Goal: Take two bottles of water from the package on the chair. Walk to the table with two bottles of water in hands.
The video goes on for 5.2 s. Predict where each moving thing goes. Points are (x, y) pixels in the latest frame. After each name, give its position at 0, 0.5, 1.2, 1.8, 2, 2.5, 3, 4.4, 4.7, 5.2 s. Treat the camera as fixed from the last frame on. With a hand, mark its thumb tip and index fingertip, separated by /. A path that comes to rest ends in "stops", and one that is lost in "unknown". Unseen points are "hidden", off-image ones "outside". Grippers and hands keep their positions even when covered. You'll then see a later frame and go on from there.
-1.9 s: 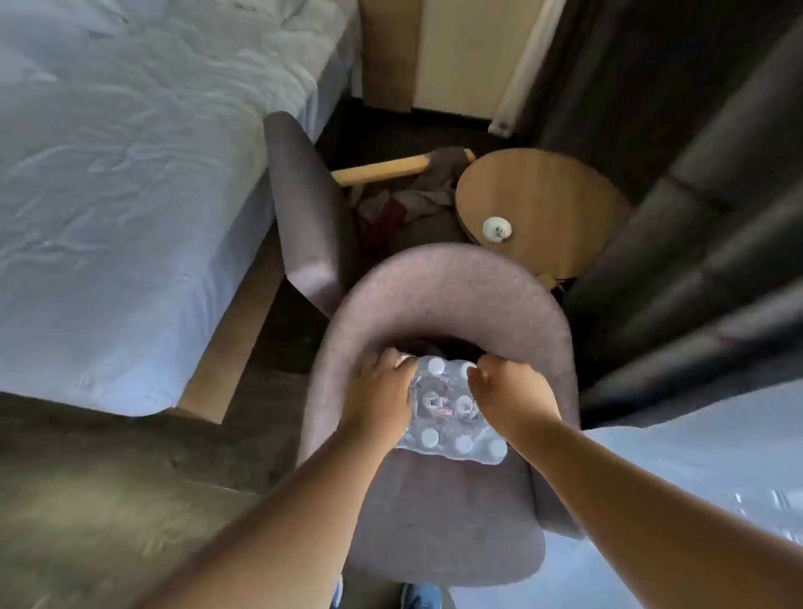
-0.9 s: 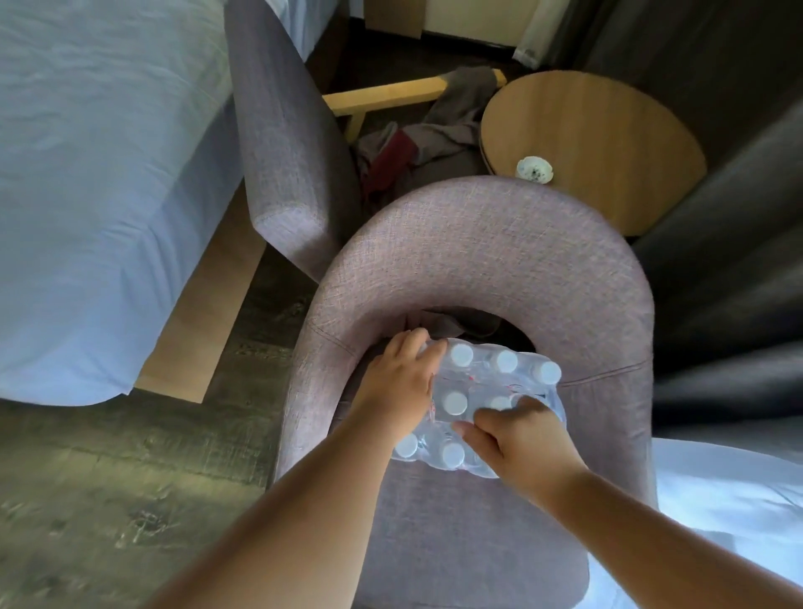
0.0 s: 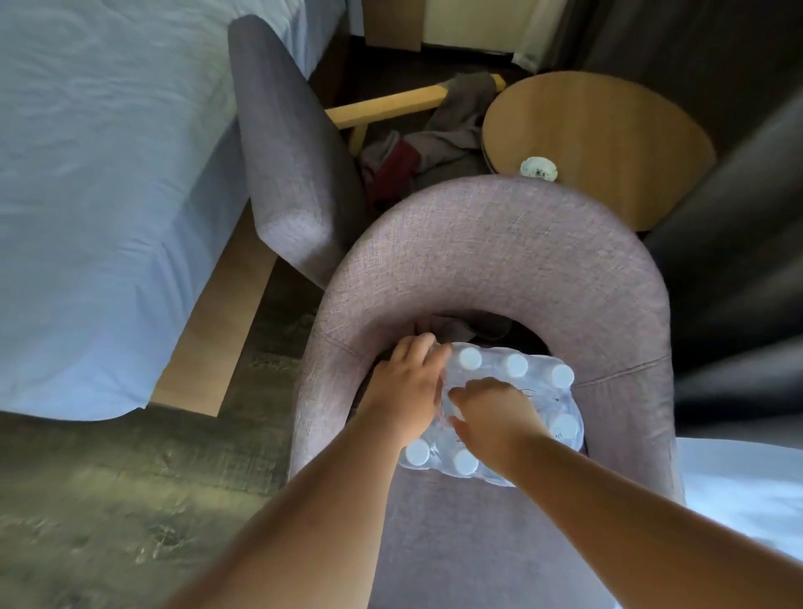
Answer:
clear water bottle with red-and-white label: (454, 404) (502, 303) (514, 291) (446, 286) (461, 296) (462, 311) (477, 346) hidden hidden hidden
clear water bottle with red-and-white label: (507, 410) (507, 410) (507, 410) (507, 410) (487, 410) (546, 357) (521, 352) hidden hidden hidden
left hand: (439, 382)/(449, 341) (431, 394)/(436, 363) (545, 348)/(497, 259) (482, 316)/(461, 293) (503, 324)/(471, 291) (501, 338)/(484, 319) (514, 353)/(507, 342) unknown
right hand: (451, 407)/(453, 393) (537, 215)/(550, 241) (537, 191)/(544, 211) (503, 413)/(495, 388) (507, 426)/(488, 383) (559, 313)/(582, 307) (512, 243)/(511, 276) unknown

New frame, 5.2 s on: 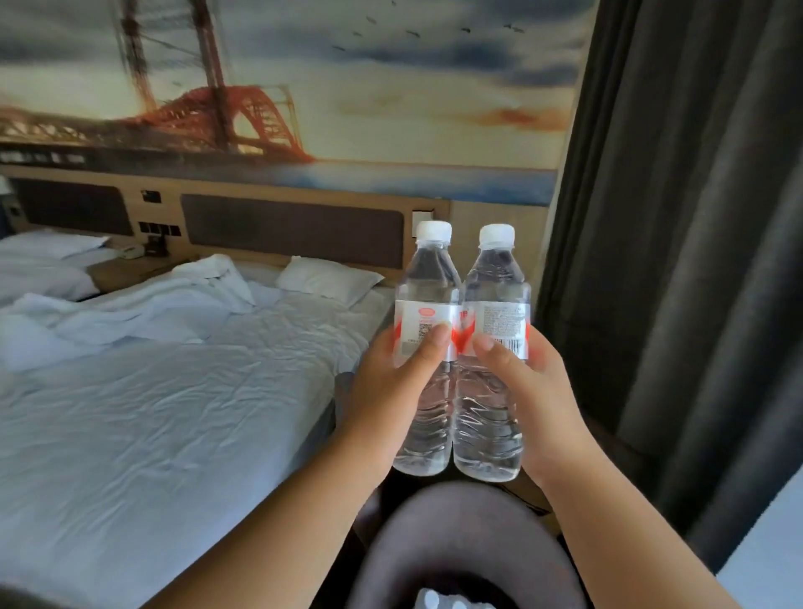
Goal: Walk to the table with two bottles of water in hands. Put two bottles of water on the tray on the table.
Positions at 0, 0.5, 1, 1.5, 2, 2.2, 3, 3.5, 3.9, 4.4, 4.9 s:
clear water bottle with red-and-white label: (425, 349) outside hidden hidden hidden hidden hidden hidden hidden hidden hidden
clear water bottle with red-and-white label: (492, 353) outside hidden hidden hidden hidden hidden hidden hidden hidden hidden
left hand: (455, 320)/(452, 319) outside unknown
right hand: (477, 338)/(464, 320) outside unknown

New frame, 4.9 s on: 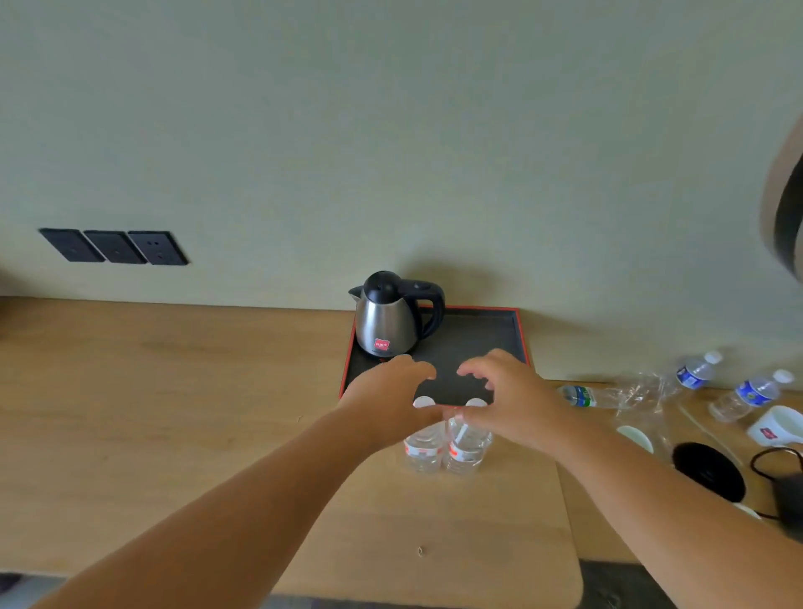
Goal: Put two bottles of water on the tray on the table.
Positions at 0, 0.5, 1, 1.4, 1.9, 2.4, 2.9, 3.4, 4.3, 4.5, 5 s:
clear water bottle with red-and-white label: (425, 439) (426, 445) (425, 445) (440, 429) (491, 299) (486, 278) (481, 271) (482, 279) (479, 279) stops
clear water bottle with red-and-white label: (468, 441) (461, 445) (459, 445) (480, 433) (534, 302) (517, 274) (506, 276) stops
left hand: (455, 407)/(434, 371) (438, 411)/(425, 403) (440, 407)/(429, 398) (442, 395)/(433, 401) (489, 269)/(483, 270) (487, 258)/(482, 264) (476, 257)/(479, 256) (487, 260)/(483, 262) (464, 257)/(463, 262) (462, 256)/(463, 261) (483, 258)/(467, 258)
right hand: (450, 410)/(455, 371) (468, 408)/(467, 408) (452, 400)/(465, 397) (476, 393)/(493, 390) (526, 266)/(541, 254) (516, 256)/(527, 247) (503, 257)/(507, 254) (505, 261)/(511, 257) (513, 256)/(515, 256) (513, 258)/(511, 257) (519, 261)/(507, 264)

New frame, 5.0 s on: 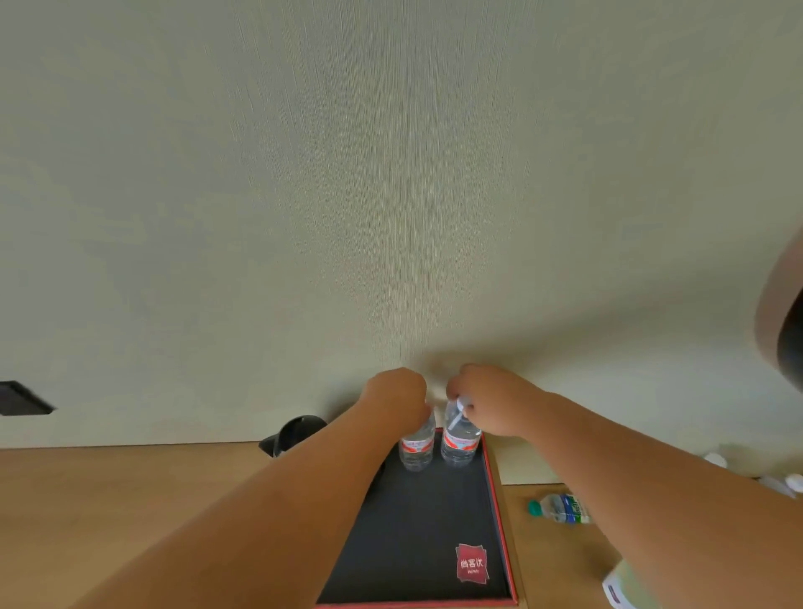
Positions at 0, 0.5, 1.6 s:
left hand: (427, 398)/(409, 393) (419, 399)/(408, 400) (412, 421)/(399, 399)
right hand: (472, 402)/(458, 402) (460, 398)/(466, 390) (453, 409)/(467, 402)

